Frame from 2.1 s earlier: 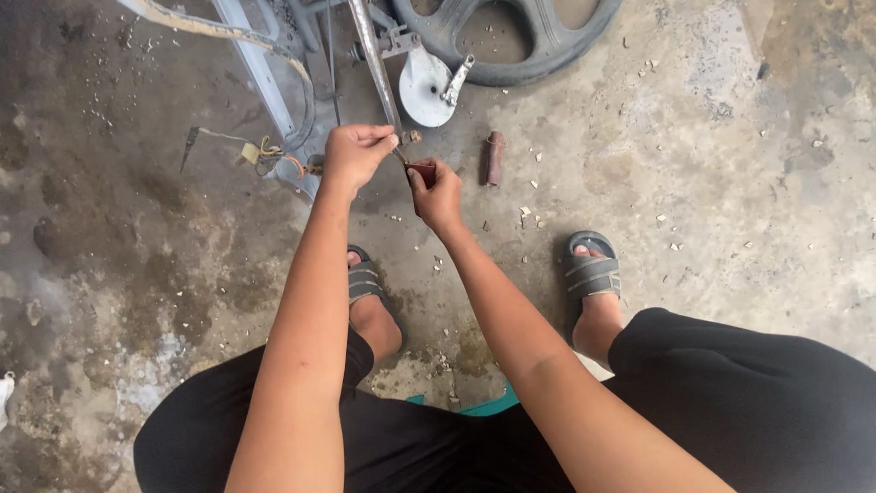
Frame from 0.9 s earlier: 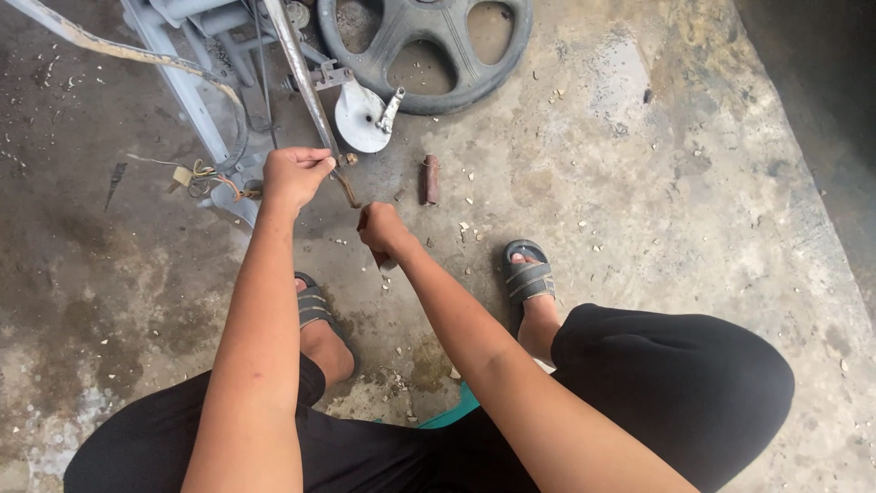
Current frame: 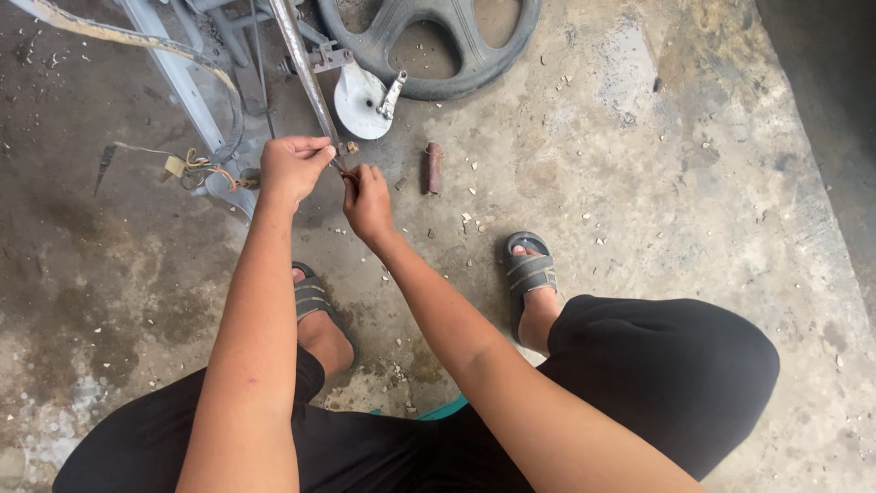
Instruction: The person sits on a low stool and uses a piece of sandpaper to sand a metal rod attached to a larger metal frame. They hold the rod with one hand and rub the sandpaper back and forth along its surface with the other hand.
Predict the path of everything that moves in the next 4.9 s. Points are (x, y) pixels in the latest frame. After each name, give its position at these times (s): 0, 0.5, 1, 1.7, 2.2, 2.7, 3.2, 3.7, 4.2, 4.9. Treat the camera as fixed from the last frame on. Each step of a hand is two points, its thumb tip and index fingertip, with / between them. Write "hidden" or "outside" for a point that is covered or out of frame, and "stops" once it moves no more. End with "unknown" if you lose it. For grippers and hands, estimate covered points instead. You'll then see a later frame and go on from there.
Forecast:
reddish-brown folded sandpaper sheet: (352, 185) (358, 217) (391, 222) (348, 188) (353, 189) (349, 193) (353, 200) stops
right hand: (348, 178)/(352, 178) (351, 189)/(354, 190) (369, 201)/(372, 197) (342, 172)/(338, 173) (344, 170)/(343, 173) (343, 170)/(343, 171) (345, 169)/(350, 170) (345, 170)/(343, 169) (343, 166)/(337, 164) (342, 168)/(336, 166)

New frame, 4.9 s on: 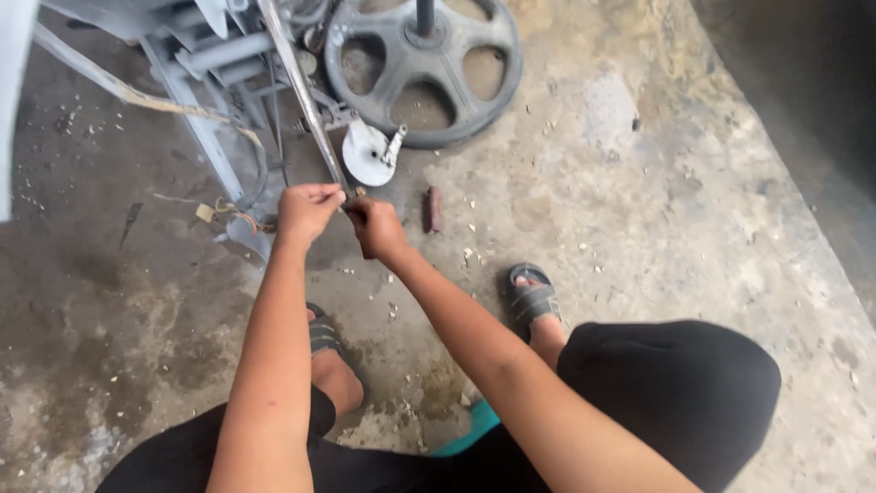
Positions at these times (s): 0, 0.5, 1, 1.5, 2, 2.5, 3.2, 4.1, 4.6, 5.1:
reddish-brown folded sandpaper sheet: (363, 236) (360, 233) (361, 236) (366, 243) (358, 228) (359, 236) (387, 219) (641, 105) (689, 86) (722, 100)
left hand: (342, 192)/(337, 183) (343, 193)/(339, 184) (342, 191)/(337, 182) (338, 189)/(333, 180) (342, 190)/(336, 183) (346, 190)/(342, 183) (354, 185)/(347, 177) (616, 119)/(606, 114) (673, 101)/(661, 96) (710, 123)/(708, 112)
right hand: (350, 209)/(345, 208) (352, 210)/(347, 210) (351, 212)/(346, 210) (355, 216)/(355, 216) (345, 208)/(344, 207) (348, 208)/(346, 206) (382, 199)/(383, 192) (682, 204)/(679, 116) (727, 139)/(735, 108) (741, 152)/(740, 139)

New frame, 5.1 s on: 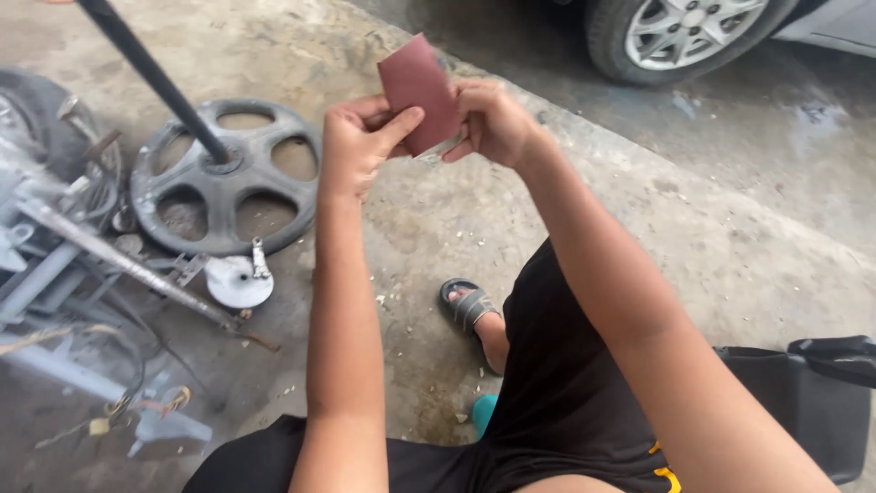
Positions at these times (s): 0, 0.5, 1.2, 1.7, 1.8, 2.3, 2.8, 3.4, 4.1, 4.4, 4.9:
reddish-brown folded sandpaper sheet: (419, 95) (421, 108) (410, 132) (386, 139) (394, 143) (417, 154) (419, 125) (414, 147) (358, 222) (307, 272) (260, 308)
left hand: (419, 112)/(417, 106) (425, 136)/(417, 103) (372, 109)/(386, 132) (350, 110)/(370, 132) (357, 106)/(376, 136) (386, 104)/(395, 137) (408, 114)/(412, 122) (399, 157)/(390, 133) (340, 232)/(320, 205) (278, 276)/(270, 259) (240, 322)/(239, 322)
right hand: (456, 115)/(448, 109) (455, 80)/(444, 113) (420, 139)/(419, 133) (395, 139)/(407, 140) (396, 107)/(399, 128) (409, 104)/(425, 134) (422, 99)/(437, 117) (420, 163)/(421, 111) (354, 226)/(355, 208) (296, 278)/(290, 257) (231, 316)/(234, 299)

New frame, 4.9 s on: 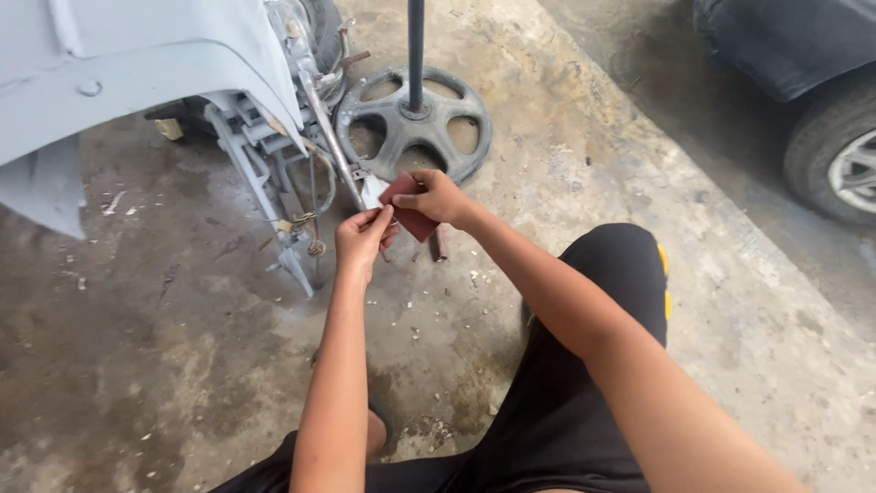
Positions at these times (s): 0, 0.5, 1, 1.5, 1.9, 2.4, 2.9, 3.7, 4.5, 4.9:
reddish-brown folded sandpaper sheet: (411, 207) (441, 175) (465, 150) (442, 171) (431, 167) (425, 175) (417, 231) (384, 245) (381, 252) (380, 239)
left hand: (393, 209)/(388, 212) (420, 158)/(421, 165) (448, 132)/(446, 136) (426, 153)/(422, 160) (416, 148)/(409, 159) (407, 161)/(404, 169) (378, 211)/(371, 217) (369, 224)/(362, 221) (367, 226)/(358, 226) (368, 233)/(360, 232)
right hand: (394, 199)/(399, 190) (415, 164)/(427, 158) (449, 136)/(450, 133) (424, 162)/(428, 154) (412, 158)/(415, 148) (416, 167)/(429, 137) (408, 212)/(413, 209) (384, 230)/(380, 234) (378, 226)/(381, 227) (374, 210)/(378, 211)

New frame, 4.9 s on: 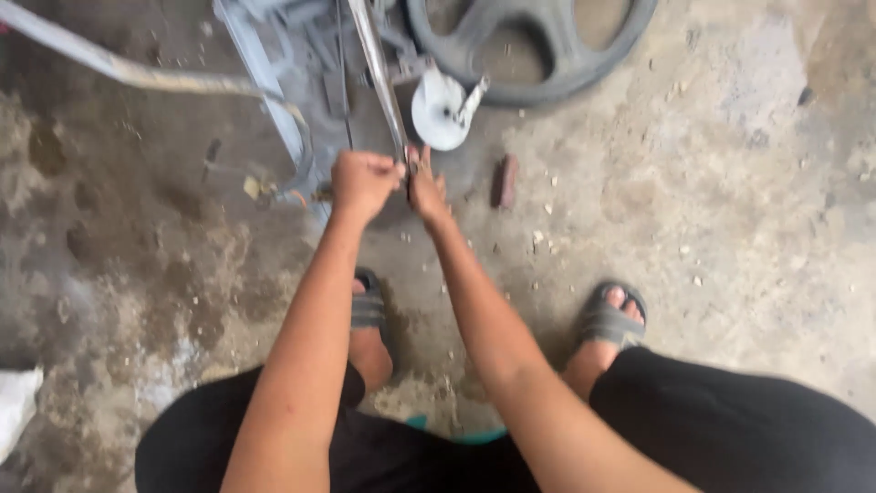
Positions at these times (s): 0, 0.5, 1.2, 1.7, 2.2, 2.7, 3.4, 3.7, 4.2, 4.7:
right hand: (407, 142)/(421, 133) (411, 157)/(423, 140) (409, 151)/(412, 137) (399, 152)/(410, 134) (406, 153)/(412, 132) (401, 154)/(413, 136) (410, 154)/(417, 143) (402, 151)/(411, 140) (394, 157)/(406, 141) (411, 156)/(416, 143)

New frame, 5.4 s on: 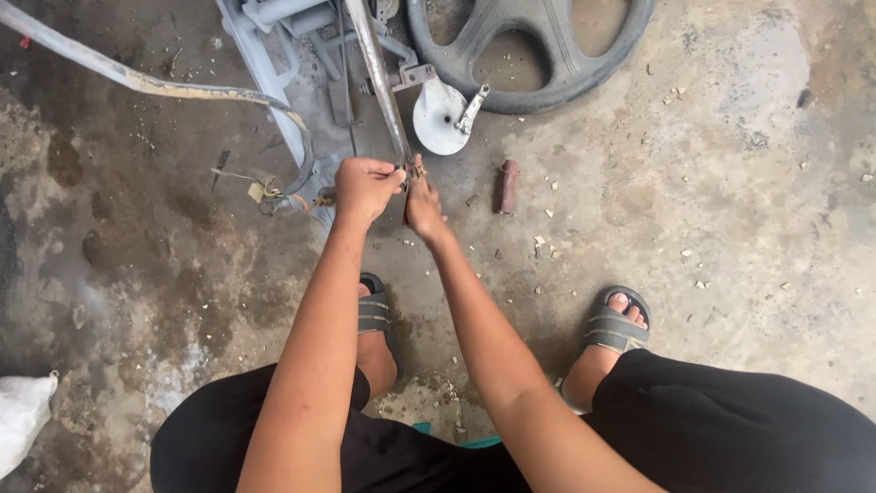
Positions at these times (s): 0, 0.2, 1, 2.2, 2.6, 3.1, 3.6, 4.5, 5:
reddish-brown folded sandpaper sheet: (408, 204) (405, 207) (411, 206) (419, 200) (437, 202) (419, 199) (433, 179) stops
left hand: (400, 173)/(391, 167) (400, 172)/(391, 165) (404, 169)/(395, 163) (408, 165)/(393, 163) (409, 157)/(396, 168) (412, 118)/(387, 134) (424, 121)/(396, 136) (417, 119)/(388, 136) (417, 119)/(393, 132)
right hand: (407, 164)/(412, 161) (412, 171)/(415, 159) (417, 167)/(415, 155) (421, 183)/(438, 168) (439, 175)/(457, 179) (423, 181)/(424, 185) (427, 168)/(430, 168) (424, 164)/(430, 169) (427, 160)/(432, 165)

